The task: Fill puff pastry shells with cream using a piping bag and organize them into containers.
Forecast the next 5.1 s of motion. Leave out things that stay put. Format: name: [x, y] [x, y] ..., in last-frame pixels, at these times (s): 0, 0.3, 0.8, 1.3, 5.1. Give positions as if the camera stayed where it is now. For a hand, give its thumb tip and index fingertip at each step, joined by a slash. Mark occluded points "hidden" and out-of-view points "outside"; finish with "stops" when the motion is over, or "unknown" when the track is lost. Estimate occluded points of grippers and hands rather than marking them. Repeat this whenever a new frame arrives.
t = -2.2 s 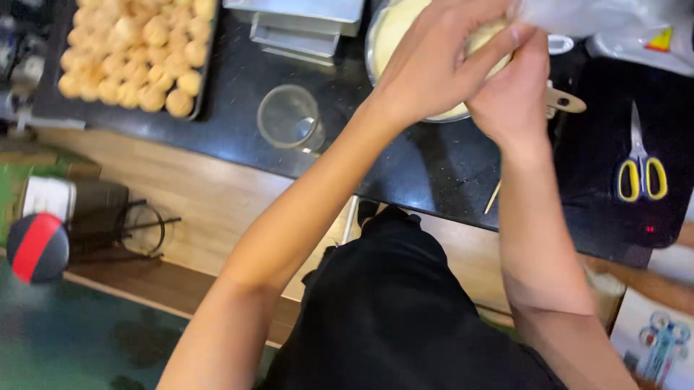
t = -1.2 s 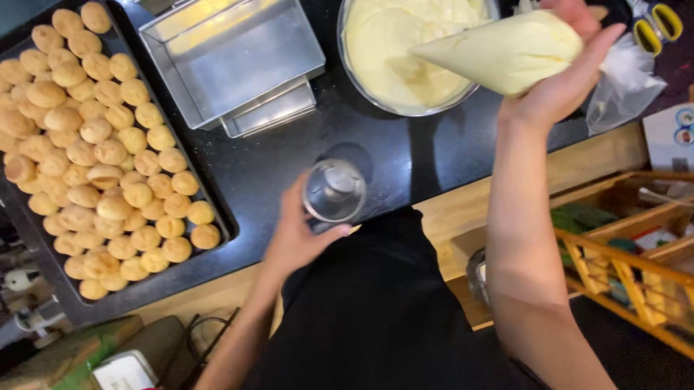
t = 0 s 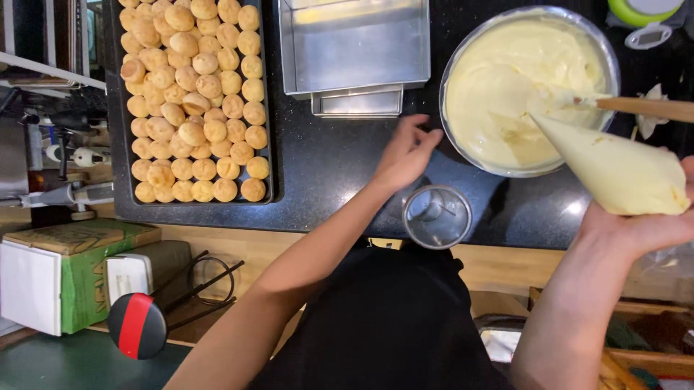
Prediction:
cream-filled piping bag: [618, 171] [609, 165] [614, 156] [601, 148] [528, 100]
black baking tray of puffs: [195, 97] [195, 97] [195, 97] [195, 97] [167, 111]
wide rectangular metal pan: [355, 41] [355, 41] [359, 72] [347, 66] [347, 66]
small narrow metal pan: [357, 102] [351, 107] [357, 140] [357, 142] [346, 136]
left hand: [436, 133]/[423, 115] [370, 139]/[357, 114] [348, 149]/[329, 139] [329, 150]/[314, 142] [227, 191]/[227, 209]
right hand: outside/[682, 171] outside/[679, 171] outside/[680, 175] [693, 179]/[671, 162] [568, 97]/[546, 66]

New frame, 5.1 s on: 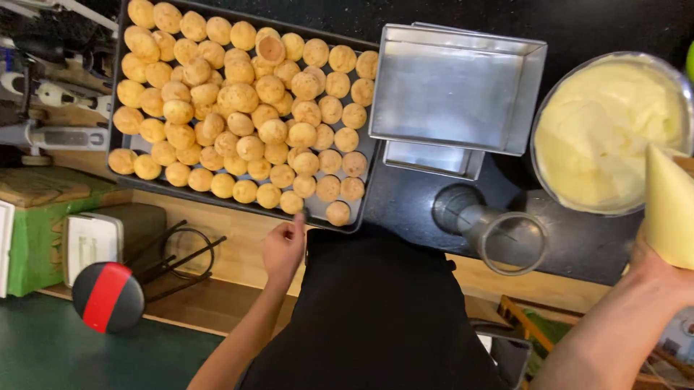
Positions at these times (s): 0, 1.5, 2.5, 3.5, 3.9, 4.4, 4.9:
cream-filled piping bag: [670, 211] outside [686, 297] outside outside stops
round golden puff shell: [338, 213] [363, 224] [614, 247] [626, 234] [628, 230] stops
left hand: [307, 216]/[301, 233] [371, 227]/[362, 218] [624, 260]/[635, 232] [641, 261]/[643, 224] [646, 255]/[644, 218] stops

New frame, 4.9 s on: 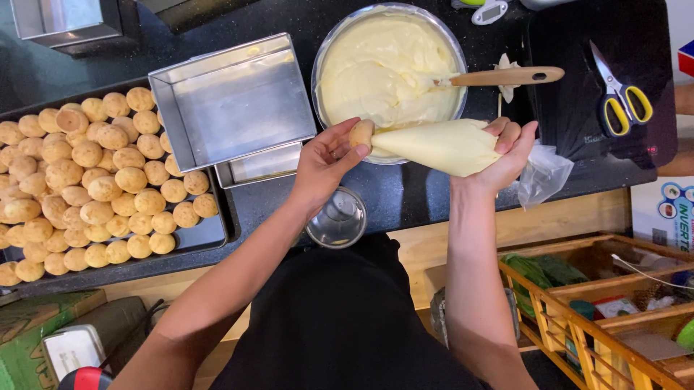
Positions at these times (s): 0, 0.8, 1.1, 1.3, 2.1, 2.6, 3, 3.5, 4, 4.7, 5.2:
cream-filled piping bag: [449, 146] [456, 145] [464, 146] [488, 151] [507, 160] [501, 145] [496, 134] [490, 119] [419, 154] [438, 167] [440, 166]
round golden puff shell: [361, 134] [366, 133] [362, 131] [370, 141] [279, 103] [301, 129] stops
round golden puff shell: [205, 205] [205, 205] [205, 205] [205, 205] hidden hidden [214, 208] [201, 207] [311, 149] [330, 149] [337, 148]
left hand: [366, 151]/[360, 120] [370, 148]/[366, 119] [368, 143]/[366, 119] [379, 157]/[375, 125] [298, 113]/[282, 93] [200, 163]/[193, 155] [205, 218]/[183, 207] [193, 213]/[175, 206] [286, 167]/[287, 136] [327, 177]/[319, 136] [335, 173]/[328, 135]
right hand: [536, 126]/[505, 152] [550, 133]/[517, 151] [562, 141]/[526, 155] [588, 157]/[549, 169] [614, 170]/[572, 182] unknown

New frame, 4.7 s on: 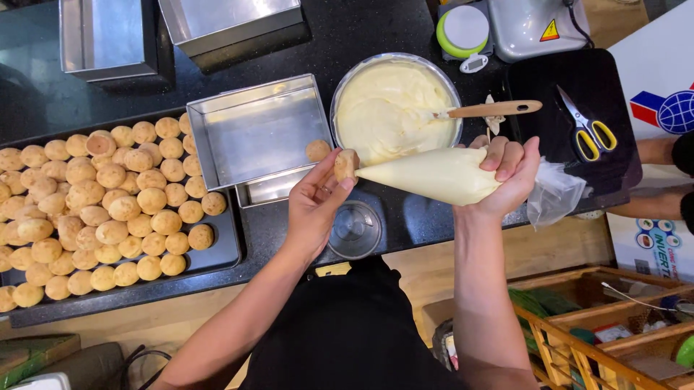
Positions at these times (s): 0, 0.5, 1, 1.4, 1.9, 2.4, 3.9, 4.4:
cream-filled piping bag: [445, 175] [446, 176] [443, 172] [443, 174] [447, 170] [465, 172] [484, 180] [484, 182]
round golden puff shell: [346, 166] [351, 165] [353, 163] [354, 163] [359, 159] [394, 141] [292, 112] [317, 128]
left hand: [349, 183]/[341, 150] [355, 181]/[347, 150] [356, 179]/[350, 150] [357, 178]/[351, 150] [361, 175]/[355, 147] [401, 158]/[393, 128] [304, 116]/[283, 123] [312, 83]/[331, 88]
right hand: [539, 142]/[505, 180] [539, 143]/[507, 181] [536, 140]/[507, 174] [528, 139]/[501, 175] [535, 141]/[509, 172] [544, 168]/[521, 183] [557, 183]/[537, 197] [557, 184]/[537, 197]

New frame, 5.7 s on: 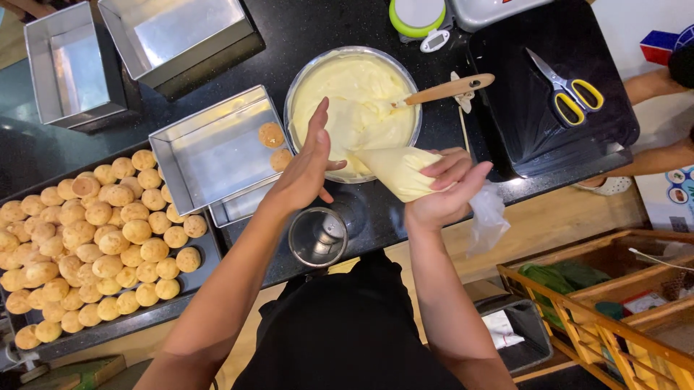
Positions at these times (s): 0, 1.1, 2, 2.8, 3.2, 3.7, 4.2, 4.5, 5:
cream-filled piping bag: [410, 172] [450, 185] [454, 182] [455, 175] [456, 174] [381, 112] [364, 80] [390, 92] [412, 105]
left hand: [320, 130]/[321, 99] [334, 147]/[326, 137] [298, 150]/[296, 157] [258, 152]/[276, 153] [174, 165]/[224, 148] [350, 142]/[329, 49] [363, 45]/[387, 58] [403, 72]/[405, 66] [378, 160]/[363, 96]
right hand: [489, 166]/[447, 187] [546, 193]/[501, 207] [553, 188]/[507, 204] [558, 182]/[511, 196] [564, 176]/[515, 195] [358, 71]/[364, 74] [358, 85]/[353, 58] [377, 94]/[392, 74] [480, 85]/[437, 64]

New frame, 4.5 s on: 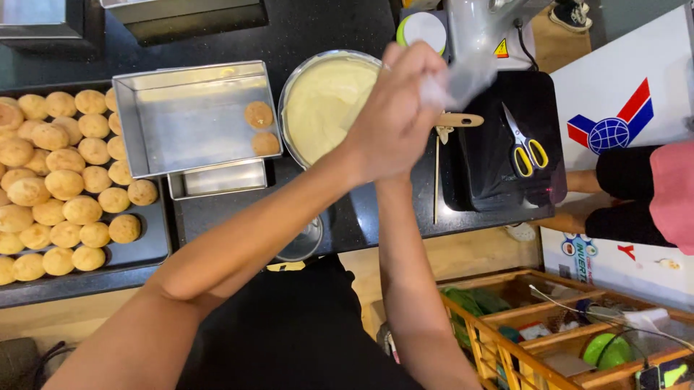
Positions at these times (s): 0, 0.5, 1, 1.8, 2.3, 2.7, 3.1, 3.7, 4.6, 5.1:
cream-filled piping bag: [407, 114] [411, 131] [417, 155] [436, 174] [430, 180] [429, 197] [433, 193] [389, 174] [384, 174] [381, 173]
round golden puff shell: [142, 192] [142, 192] [142, 192] [142, 192] [140, 198] [139, 190] [225, 158] [296, 145] [297, 155] [298, 155]
left hand: [437, 98]/[440, 94] [377, 171]/[381, 110] [390, 178]/[402, 125] [265, 177]/[222, 113] [143, 201]/[125, 192] [134, 194]/[128, 193] [221, 164]/[210, 139] [278, 155]/[287, 126] [296, 169]/[298, 135] [297, 167]/[299, 135]
right hand: [386, 113]/[402, 99] [472, 128]/[438, 102] [463, 135]/[426, 140] [504, 180]/[470, 181] [498, 191]/[466, 187] [503, 212]/[465, 208] [519, 206]/[480, 209] [472, 162]/[437, 183] [461, 144]/[434, 174] [457, 144]/[429, 172]

